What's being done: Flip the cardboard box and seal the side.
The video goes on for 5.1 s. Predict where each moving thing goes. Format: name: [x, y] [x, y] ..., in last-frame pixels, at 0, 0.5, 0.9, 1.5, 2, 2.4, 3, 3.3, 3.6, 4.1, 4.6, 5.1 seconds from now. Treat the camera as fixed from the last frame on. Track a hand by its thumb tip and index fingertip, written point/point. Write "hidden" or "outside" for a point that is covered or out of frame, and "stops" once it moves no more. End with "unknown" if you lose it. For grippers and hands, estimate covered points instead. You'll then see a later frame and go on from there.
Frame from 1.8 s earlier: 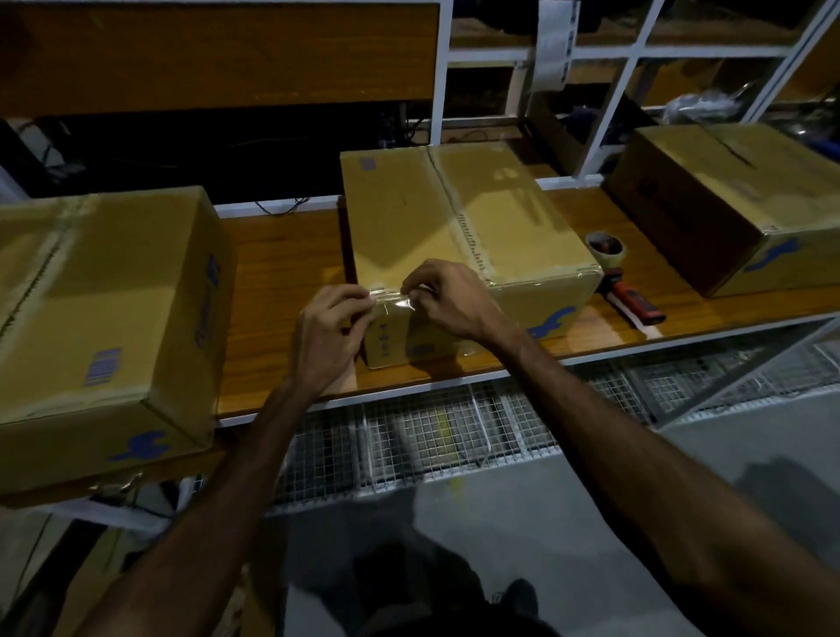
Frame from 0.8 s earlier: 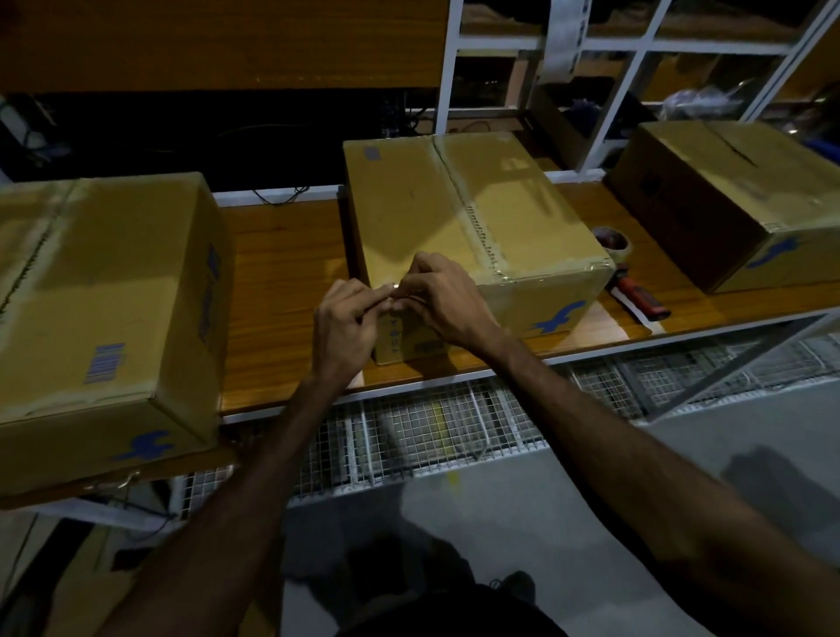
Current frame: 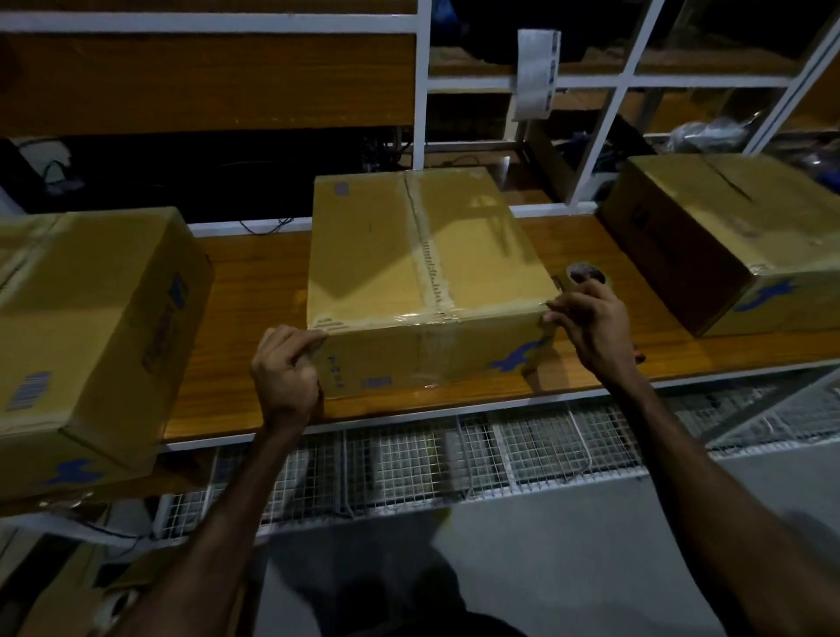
brown Flipkart cardboard box: [423, 273] [423, 273] [423, 273] [430, 269] [424, 268] [422, 269] [371, 292] [363, 291] [364, 291] [400, 304] [399, 329] [427, 359]
left hand: [301, 348]/[318, 335] [304, 354]/[315, 329] [366, 335]/[356, 307] [331, 319]/[302, 309] [320, 388]/[312, 371] [369, 322]/[341, 304] [362, 346]/[331, 325] [423, 355]/[398, 327] [421, 348]/[368, 314] [281, 355]/[247, 347] [250, 404]/[250, 398] [243, 451]/[255, 431]
right hand: [544, 310]/[553, 306] [550, 329]/[543, 305] [424, 323]/[421, 293] [547, 295]/[562, 286] [549, 335]/[545, 317] [534, 288]/[533, 276] [435, 370]/[433, 380] [460, 237]/[465, 227] [467, 220]/[483, 221] [529, 279]/[535, 281] [521, 342]/[544, 335] [586, 364]/[622, 347]

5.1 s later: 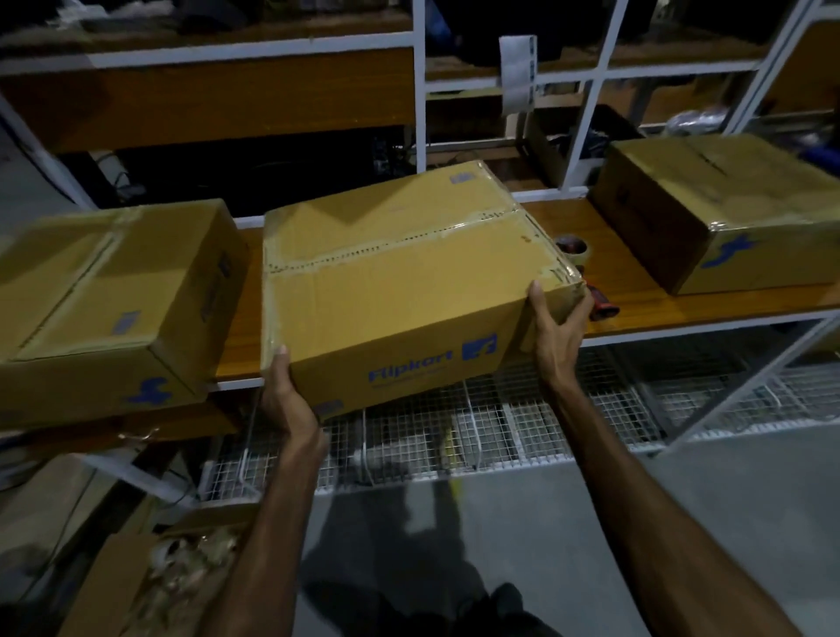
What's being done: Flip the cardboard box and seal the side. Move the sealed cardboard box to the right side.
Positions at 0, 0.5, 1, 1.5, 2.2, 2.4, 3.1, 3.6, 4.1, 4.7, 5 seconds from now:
brown Flipkart cardboard box: [413, 286] [560, 224] [738, 167] [827, 154] [836, 148] [816, 143] [706, 162] stops
left hand: [279, 345]/[287, 348] [412, 249]/[409, 258] [611, 135]/[589, 162] [771, 131]/[722, 149] [793, 185]/[789, 132] [756, 178]/[754, 119] [548, 353]/[540, 333] [264, 397]/[257, 383] [132, 343]/[114, 342] [86, 339]/[44, 348] [59, 358]/[11, 362]
right hand: [533, 281]/[576, 282] [750, 231]/[805, 252] outside outside outside [829, 197]/outside [647, 322]/[640, 313] [351, 336]/[343, 327] [223, 250]/[215, 246] [187, 220]/[212, 227] [213, 239]/[234, 227]

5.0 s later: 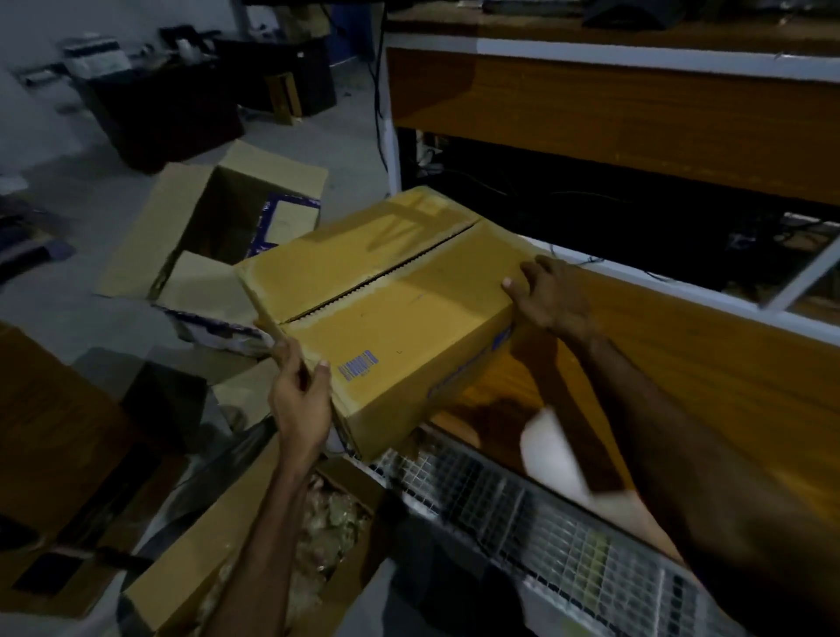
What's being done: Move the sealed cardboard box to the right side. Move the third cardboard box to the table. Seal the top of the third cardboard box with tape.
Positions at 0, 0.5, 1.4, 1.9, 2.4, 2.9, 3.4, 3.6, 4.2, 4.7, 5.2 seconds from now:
brown Flipkart cardboard box: [391, 315] [595, 409] [809, 500] [790, 485] stops
red tape dispenser with tape roll: outside outside outside outside outside outside outside outside outside [752, 305] [793, 284]
left hand: [326, 357]/[294, 338] [447, 369]/[452, 332] [686, 442]/[670, 397] outside outside outside outside outside [812, 369]/[816, 392] [629, 348]/[635, 349] [555, 334]/[556, 337]
right hand: [503, 280]/[525, 266] [748, 505]/[788, 504] outside outside outside outside outside outside outside [767, 388]/[807, 348] [796, 355]/outside

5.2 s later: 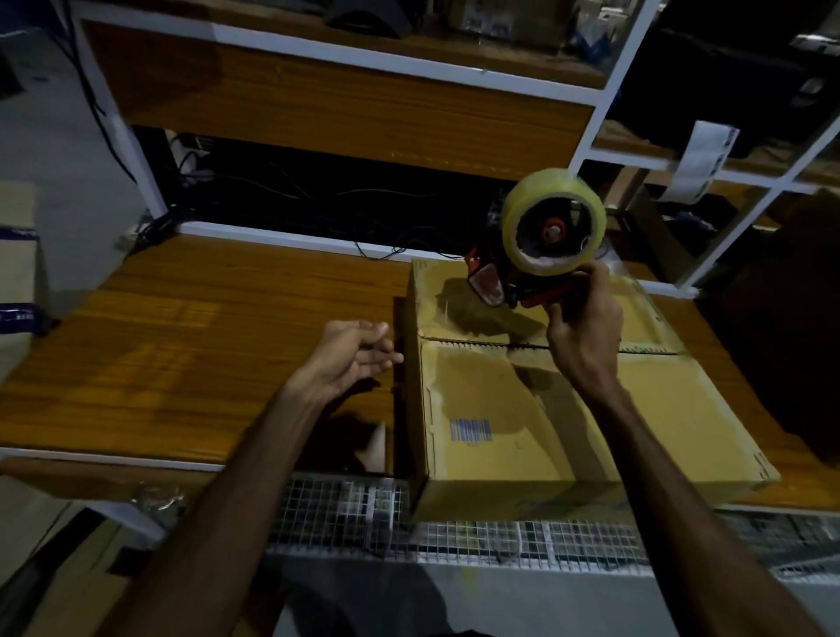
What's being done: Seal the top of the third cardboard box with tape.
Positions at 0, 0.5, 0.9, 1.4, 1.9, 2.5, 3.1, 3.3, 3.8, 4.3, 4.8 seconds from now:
brown Flipkart cardboard box: [571, 391] [571, 391] [571, 391] [580, 390] [591, 400] [595, 407] [597, 405] [596, 401] [570, 399] [556, 375] [545, 356]
red tape dispenser with tape roll: [538, 250] [528, 287] [523, 294] [523, 303] [517, 310] [648, 320] [714, 325] [720, 327] [726, 323] [722, 331] [725, 343]
left hand: [385, 333]/[386, 335] [399, 348]/[402, 356] [410, 350]/[402, 357] [447, 350]/[429, 326] [432, 355]/[431, 326] [433, 354]/[433, 327] [433, 363]/[436, 328] [518, 376]/[500, 344] [754, 397]/[649, 342] [707, 397]/[626, 338] [669, 388]/[603, 328]
right hand: [553, 303]/[570, 267] [546, 324]/[555, 295] [548, 337]/[549, 300] [563, 337]/[552, 300] [560, 332]/[539, 300] [677, 348]/[669, 317] [726, 363]/[725, 341] [729, 366]/[728, 341] [729, 364]/[731, 337] [728, 373]/[731, 343] [730, 391]/[740, 357]

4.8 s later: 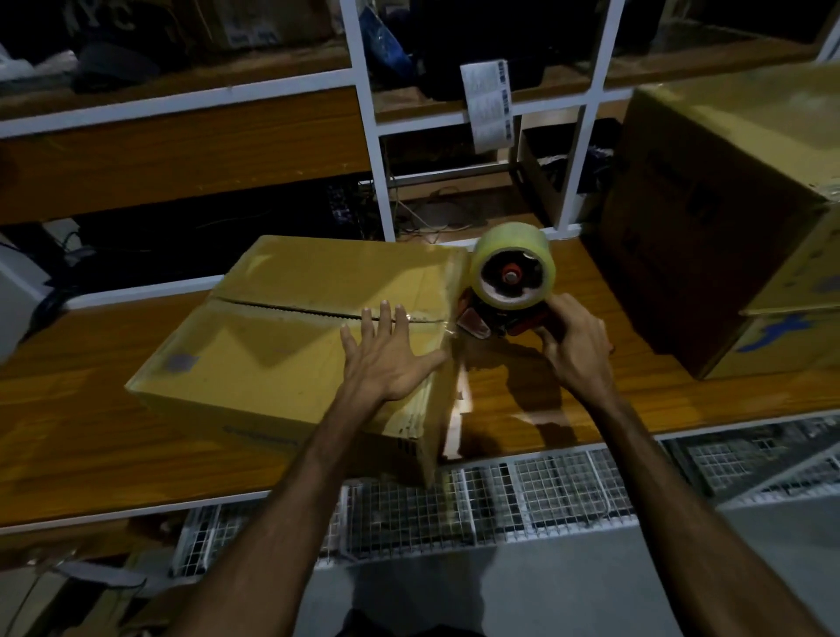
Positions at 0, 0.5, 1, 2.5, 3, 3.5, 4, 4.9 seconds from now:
brown Flipkart cardboard box: [318, 348] [305, 339] [305, 339] [312, 329] [313, 326] [306, 334] [300, 335] [295, 358]
red tape dispenser with tape roll: [508, 286] [527, 323] [488, 340] [539, 329] stops
left hand: [446, 348]/[398, 302] [421, 343]/[380, 297] [420, 344]/[380, 297] [418, 343]/[380, 298] [421, 334]/[382, 298] [333, 321]/[339, 299] [247, 284]/[221, 281] [199, 312]/[216, 335]
right hand: [539, 332]/[533, 296] [575, 368]/[560, 321] [510, 382]/[515, 341] [414, 350]/[431, 340] [412, 320]/[432, 308] [402, 337]/[421, 300] [352, 323]/[416, 306] [186, 334]/[229, 305]

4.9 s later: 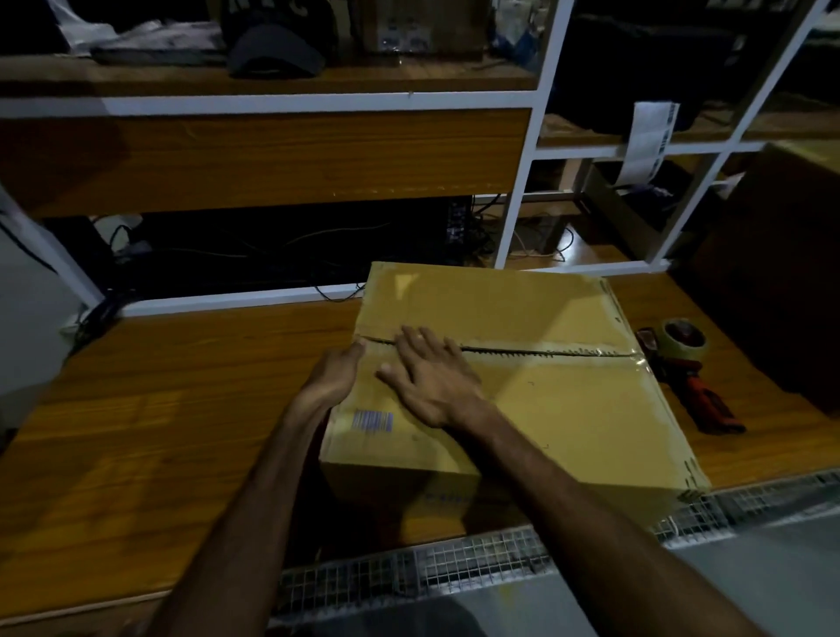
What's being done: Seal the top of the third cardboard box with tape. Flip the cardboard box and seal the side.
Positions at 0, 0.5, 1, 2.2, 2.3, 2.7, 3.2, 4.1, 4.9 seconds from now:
brown Flipkart cardboard box: [499, 394] [487, 393] [485, 396] [470, 385] [484, 385] [503, 378] [511, 379] [487, 383] [517, 386]
red tape dispenser with tape roll: [682, 368] [682, 368] [682, 368] [682, 368] [682, 368] [682, 368] [682, 368] [688, 363] [712, 283]
left hand: [365, 336]/[374, 361] [362, 333]/[361, 376] [364, 335]/[359, 375] [667, 506]/[618, 448] [577, 525]/[582, 467] [456, 521]/[497, 462] [652, 469]/[622, 429] [691, 380]/[662, 360] [682, 329]/[686, 361]
right hand: [382, 364]/[400, 330] [592, 349]/[631, 352] [627, 362]/[613, 384] [628, 330]/[618, 335] [651, 360]/[642, 352] [670, 436]/[676, 414] [713, 413]/[696, 402] [683, 382]/[670, 371] [691, 346]/[695, 322]

